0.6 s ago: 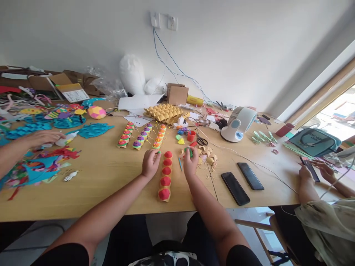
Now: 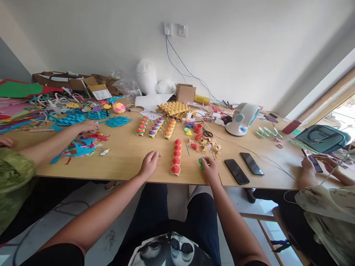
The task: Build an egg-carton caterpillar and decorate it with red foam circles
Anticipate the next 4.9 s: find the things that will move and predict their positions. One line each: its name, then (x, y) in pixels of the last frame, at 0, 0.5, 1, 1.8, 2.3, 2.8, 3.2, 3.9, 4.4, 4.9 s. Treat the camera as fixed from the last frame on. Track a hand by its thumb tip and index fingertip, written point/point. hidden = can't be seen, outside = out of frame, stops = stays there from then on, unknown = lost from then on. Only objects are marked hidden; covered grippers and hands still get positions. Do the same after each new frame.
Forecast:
thin piece of green clay: (159, 155) (160, 160) (163, 162) (166, 166) (179, 167) stops
left hand: (157, 152)/(161, 156) (163, 160)/(161, 161) (164, 162)/(162, 162) (167, 165)/(165, 166) (178, 165)/(179, 165) (177, 166)/(178, 161) (177, 168)/(179, 165) stops
right hand: (202, 158)/(201, 159) (202, 161)/(203, 157) (205, 161)/(205, 158) (203, 163)/(201, 161) (177, 167)/(178, 164) (180, 165)/(180, 170) (180, 166)/(176, 170) stops

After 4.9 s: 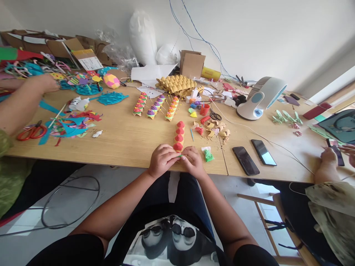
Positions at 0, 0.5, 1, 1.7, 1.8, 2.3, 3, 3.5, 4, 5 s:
thin piece of green clay: (181, 156) (181, 155) (186, 150) (181, 156) (181, 156) (180, 156) (181, 156) (180, 159) (182, 154) (179, 154)
left hand: (179, 157)/(181, 155) (179, 156)/(182, 153) (181, 157)/(181, 152) (180, 158)/(183, 152) (179, 157)/(182, 154) (180, 158)/(180, 155) (179, 156)/(181, 154) (181, 160)/(178, 158) (179, 155)/(179, 155) (176, 151)/(173, 156)
right hand: (181, 156)/(180, 157) (183, 154)/(183, 157) (185, 150)/(184, 149) (182, 154)/(180, 158) (182, 155)/(179, 159) (182, 154)/(182, 156) (184, 153)/(182, 158) (181, 156)/(181, 160) (181, 156)/(180, 156) (184, 153)/(182, 159)

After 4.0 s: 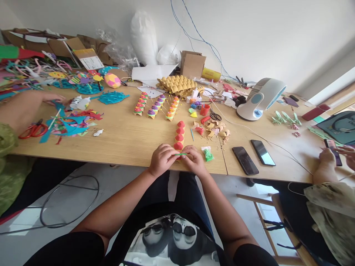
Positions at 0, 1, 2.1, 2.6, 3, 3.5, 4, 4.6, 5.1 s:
thin piece of green clay: (183, 154) (180, 153) (176, 161) stops
left hand: (179, 155)/(180, 154) (177, 150)/(174, 156) (173, 161)/(172, 160) (173, 161)/(172, 161) (173, 160)/(172, 160) (173, 160)/(171, 159) (172, 158)/(170, 158) (171, 156)/(171, 157) (171, 155)/(169, 156)
right hand: (182, 155)/(181, 156) (185, 152)/(182, 158) (180, 162)/(180, 164) (180, 162)/(181, 164) (180, 162)/(181, 164) (180, 161)/(183, 162) (183, 160)/(183, 161) (184, 158)/(183, 159) (184, 157)/(184, 158)

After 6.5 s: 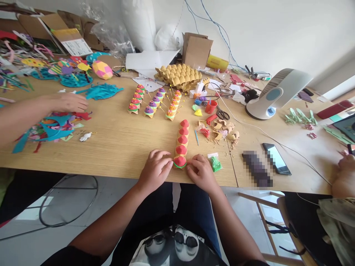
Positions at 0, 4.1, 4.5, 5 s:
left hand: (171, 162)/(173, 163) (144, 195)/(147, 194) (175, 170)/(178, 156) (176, 167)/(179, 157)
right hand: (188, 167)/(185, 165) (220, 184)/(217, 172) (183, 171)/(187, 158) (183, 170)/(186, 163)

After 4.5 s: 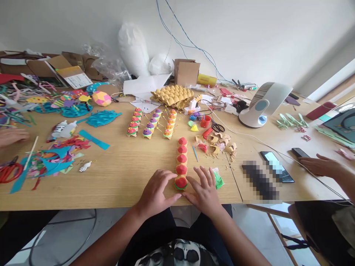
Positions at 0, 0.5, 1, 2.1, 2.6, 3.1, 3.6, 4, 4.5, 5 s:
thin piece of green clay: (181, 188) (181, 188) (181, 178) stops
left hand: (176, 191)/(177, 177) (177, 187)/(179, 177) (180, 182)/(179, 167) (175, 174)/(175, 167) (174, 173)/(173, 170) (174, 174)/(173, 172) (175, 174)/(174, 170) (177, 178)/(174, 172) (177, 177)/(173, 172) (176, 175)/(172, 172)
right hand: (185, 191)/(187, 177) (184, 190)/(187, 182) (187, 178)/(187, 167) (187, 175)/(188, 168) stops

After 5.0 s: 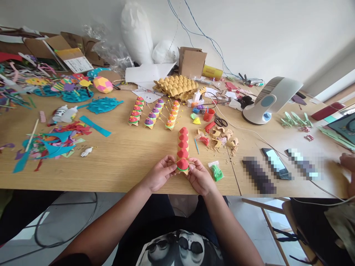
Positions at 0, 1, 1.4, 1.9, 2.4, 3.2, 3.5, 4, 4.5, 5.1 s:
egg-carton strip with red tops: (183, 151) (182, 149) (183, 149) (184, 149) (182, 146) (184, 137) stops
thin piece of green clay: (182, 170) (181, 169) (183, 169) (184, 168) (178, 164) (182, 154) stops
thin blue sculpting tool: (196, 146) (196, 146) (196, 146) (196, 146) (196, 146) (198, 133) (201, 133) (197, 136) (202, 138) (198, 146)
left hand: (177, 165)/(173, 162) (180, 169)/(173, 163) (177, 164)/(173, 162) (176, 163)/(174, 162) (169, 155)/(172, 155) (176, 142)/(183, 144) (179, 145)/(183, 144) stops
right hand: (190, 166)/(190, 160) (185, 169)/(188, 161) (185, 169)/(191, 158) (184, 168)/(190, 158) (196, 162)/(196, 160) (200, 141)/(200, 140) (204, 130)/(203, 128) (203, 128)/(201, 134) (202, 136)/(202, 139) (194, 149)/(195, 149)

